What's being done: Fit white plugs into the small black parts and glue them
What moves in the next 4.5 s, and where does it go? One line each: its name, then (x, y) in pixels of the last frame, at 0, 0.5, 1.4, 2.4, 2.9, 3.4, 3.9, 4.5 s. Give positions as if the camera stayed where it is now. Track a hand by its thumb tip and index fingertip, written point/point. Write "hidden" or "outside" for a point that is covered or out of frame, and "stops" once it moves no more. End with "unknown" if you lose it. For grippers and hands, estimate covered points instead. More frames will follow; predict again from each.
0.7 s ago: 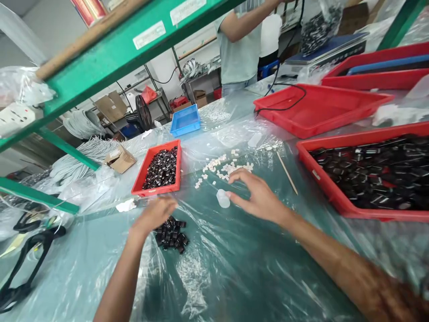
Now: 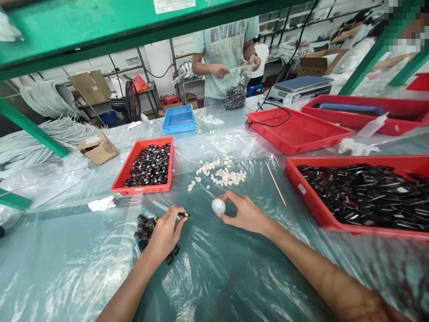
translucent glue squeeze bottle: (219, 207) (212, 217) (217, 217) (212, 220) (217, 225) (219, 228) (223, 232) (221, 206)
small black plastic part: (183, 215) (186, 222) (196, 228) (189, 222) (192, 227) (193, 228) (197, 233) (191, 233)
left hand: (181, 217)/(183, 215) (187, 222)/(189, 219) (199, 221)/(197, 219) (189, 226)/(193, 220) (191, 230)/(195, 224) (192, 231)/(196, 227) (192, 234)/(200, 230) (187, 236)/(196, 229)
right hand: (218, 214)/(217, 206) (217, 223)/(210, 208) (204, 221)/(195, 205) (217, 225)/(208, 211) (220, 230)/(214, 220) (224, 235)/(214, 229) (226, 239)/(217, 233) (223, 217)/(220, 198)

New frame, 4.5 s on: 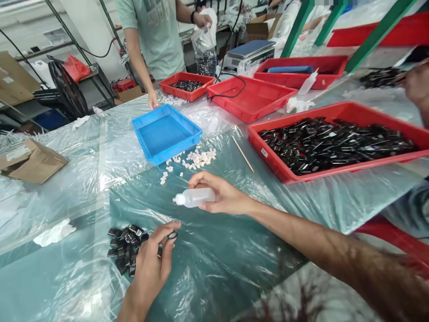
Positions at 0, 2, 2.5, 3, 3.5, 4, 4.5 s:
translucent glue squeeze bottle: (196, 197) (190, 210) (190, 210) (190, 210) (191, 207) (190, 215) (191, 223)
small black plastic part: (172, 235) (177, 235) (170, 232) (166, 236) (162, 233) (167, 229) (169, 230)
left hand: (169, 239)/(176, 229) (179, 238)/(181, 229) (173, 236)/(175, 227) (172, 238)/(163, 224) (167, 237)/(169, 237) (165, 232)/(171, 221) (167, 234)/(173, 221)

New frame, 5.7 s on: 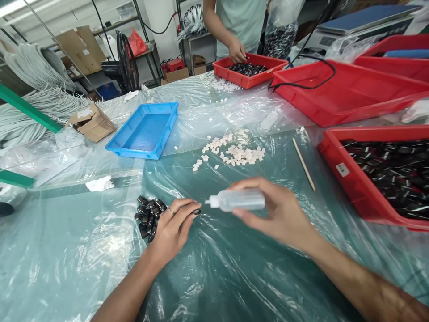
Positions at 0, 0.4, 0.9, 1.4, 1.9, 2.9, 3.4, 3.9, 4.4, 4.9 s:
translucent glue squeeze bottle: (238, 200) (231, 179) (229, 182) stops
small black plastic part: (196, 212) (200, 214) (202, 216) (204, 216) (206, 224) (212, 240) (205, 242) (204, 230) (198, 222) (198, 221)
small white plug: hidden hidden hidden (256, 163) (211, 222) hidden hidden hidden hidden hidden
left hand: (194, 213)/(203, 207) (194, 215)/(206, 209) (197, 219)/(209, 211) (203, 220)/(213, 214) (209, 226)/(219, 228) (217, 242)/(214, 247) (211, 247)/(216, 241) (212, 234)/(210, 234) (203, 223)/(204, 224) (202, 223)/(202, 221)
right hand: (234, 206)/(234, 191) (229, 186)/(230, 172) (262, 159)/(259, 156) (257, 168)/(253, 166) (219, 230)/(213, 230) (268, 120)/(270, 127) (252, 127)/(256, 131) (225, 212)/(223, 209) (217, 223)/(218, 225) (215, 222)/(216, 224)

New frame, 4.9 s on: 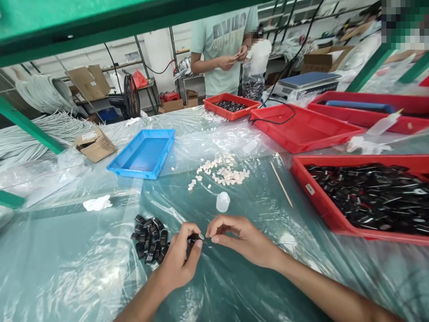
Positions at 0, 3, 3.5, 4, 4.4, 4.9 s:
small black plastic part: (194, 237) hidden hidden (166, 196) hidden hidden
right hand: (209, 236)/(210, 239) (205, 248)/(208, 246) (201, 256)/(205, 250) (201, 258)/(207, 249) (216, 237)/(223, 239) (241, 185)/(235, 183)

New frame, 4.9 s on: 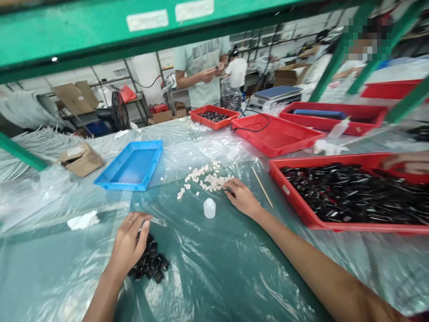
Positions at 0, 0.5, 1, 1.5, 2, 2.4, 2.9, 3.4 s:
translucent glue squeeze bottle: (210, 208) (210, 208) (210, 208) (207, 216) (198, 236) (199, 240) (202, 242) (202, 243)
small black plastic part: hidden (156, 249) (166, 237) (176, 236) (176, 239) (179, 240) (182, 243) (179, 240)
left hand: (146, 220)/(153, 218) (156, 255)/(158, 247) (167, 239)/(166, 237) (178, 239)/(181, 235) (180, 243)/(182, 236) stops
right hand: (229, 190)/(223, 189) (230, 194)/(227, 190) (230, 194)/(228, 194) (206, 225)/(205, 214) (205, 242)/(190, 227) (207, 246)/(191, 231) stops

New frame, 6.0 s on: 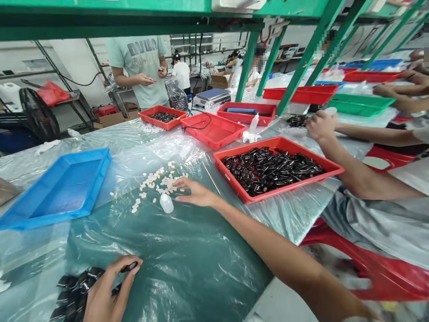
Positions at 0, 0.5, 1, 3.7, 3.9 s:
small black plastic part: (129, 267) hidden hidden (148, 281) (143, 283)
right hand: (176, 196)/(177, 188) (182, 185)/(183, 190) (155, 234)/(150, 237) unknown

